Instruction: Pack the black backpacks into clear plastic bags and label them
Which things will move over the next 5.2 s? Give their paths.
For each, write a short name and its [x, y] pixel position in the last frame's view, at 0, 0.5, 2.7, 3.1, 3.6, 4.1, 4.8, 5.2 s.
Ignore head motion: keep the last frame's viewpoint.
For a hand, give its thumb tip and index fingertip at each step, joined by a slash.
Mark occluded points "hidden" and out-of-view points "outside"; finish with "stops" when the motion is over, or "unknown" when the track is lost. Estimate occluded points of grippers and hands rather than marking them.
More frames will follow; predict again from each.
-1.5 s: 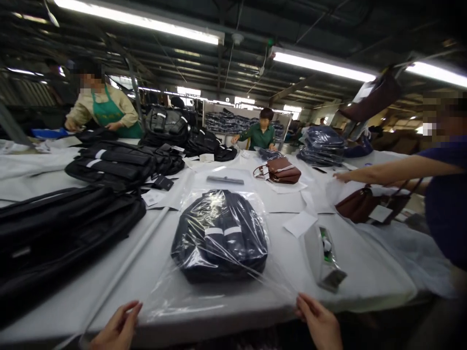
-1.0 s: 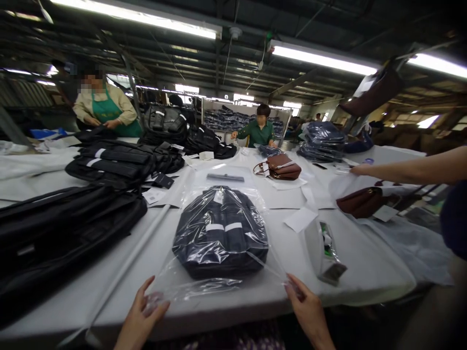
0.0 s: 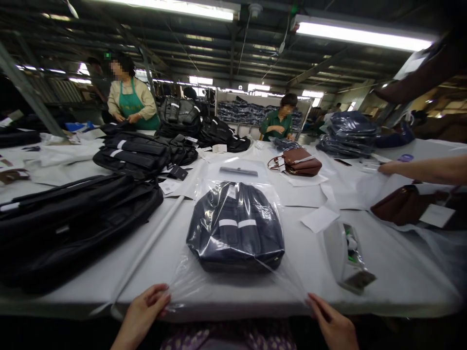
left hand: [171, 295]/[168, 292] [226, 267]/[236, 241] [246, 287]/[246, 242] [239, 263]/[245, 244] [232, 270]/[245, 258] [231, 277]/[243, 255] [226, 277]/[239, 264] [227, 287]/[238, 267]
right hand: [309, 309]/[307, 300] [259, 262]/[253, 240] [274, 262]/[269, 261] [302, 310]/[290, 304] [299, 312]/[300, 293] [274, 280]/[265, 265] [247, 296]/[244, 291] [253, 318]/[245, 310]

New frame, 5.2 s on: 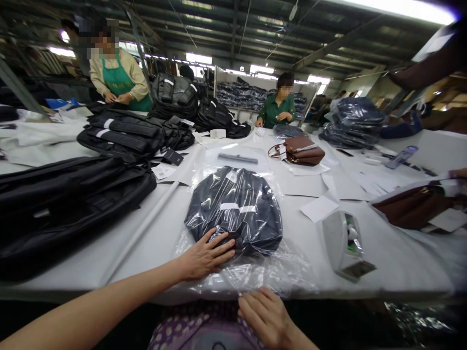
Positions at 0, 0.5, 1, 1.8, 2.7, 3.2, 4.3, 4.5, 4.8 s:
left hand: [221, 273]/[234, 254] [222, 273]/[235, 255] [218, 255]/[230, 246] [218, 295]/[228, 259] [214, 263]/[214, 269] [211, 259]/[215, 262] [227, 223]/[218, 233] stops
right hand: [248, 305]/[240, 297] [270, 269]/[261, 261] [262, 253]/[253, 247] [262, 294]/[258, 273] [268, 266]/[262, 267] [268, 261]/[262, 261] [260, 225]/[263, 236] [258, 225]/[266, 231] [302, 241]/[302, 225]

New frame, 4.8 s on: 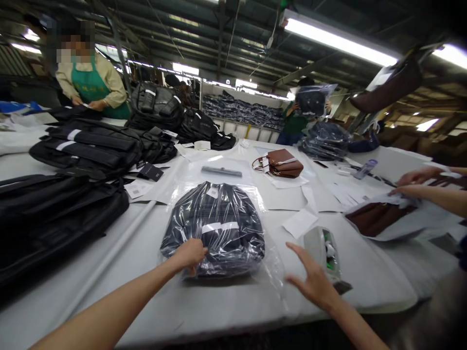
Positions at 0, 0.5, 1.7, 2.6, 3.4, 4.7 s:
left hand: [211, 251]/[201, 259] [208, 248]/[200, 262] [210, 247]/[200, 262] [153, 320]/[156, 255] [154, 255]/[156, 266] [211, 278]/[229, 252]
right hand: [284, 267]/[284, 247] [279, 255]/[274, 256] [207, 250]/[204, 244] [205, 250]/[210, 259] [206, 246]/[210, 256] [244, 221]/[239, 218]

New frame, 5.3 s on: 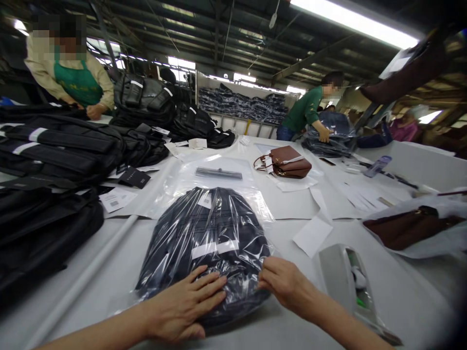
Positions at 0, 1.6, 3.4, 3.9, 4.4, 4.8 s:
black backpack in clear plastic bag: [206, 255] [204, 249] [197, 241] [201, 256] stops
left hand: [203, 338]/[228, 295] [198, 310]/[232, 290] [206, 295]/[230, 286] [201, 311]/[231, 293] stops
right hand: [260, 280]/[263, 288] [248, 258]/[257, 256] outside [346, 328]/[344, 333] [247, 277]/[246, 286] [238, 278]/[232, 268]

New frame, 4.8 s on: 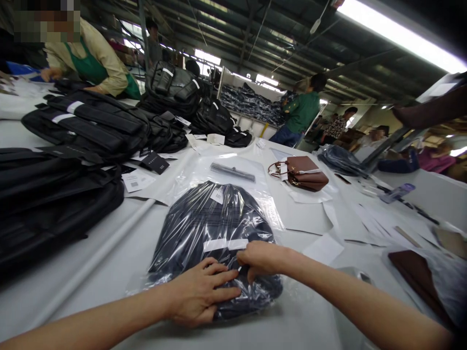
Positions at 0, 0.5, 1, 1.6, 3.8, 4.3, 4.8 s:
left hand: [213, 309]/[244, 294] [215, 308]/[244, 294] [212, 311]/[229, 273] [198, 280]/[218, 251] unknown
right hand: [249, 280]/[244, 269] [244, 256]/[247, 260] [229, 295]/[226, 275] [207, 291]/[205, 276] outside outside unknown

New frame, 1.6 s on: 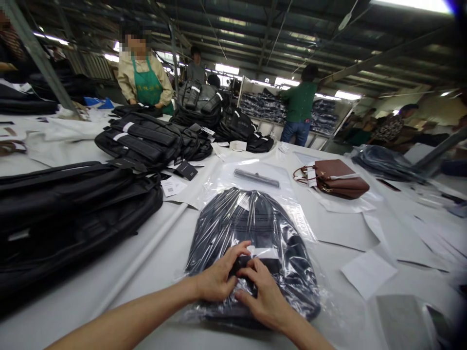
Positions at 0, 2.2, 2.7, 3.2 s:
right hand: [239, 295]/[237, 280] outside outside unknown

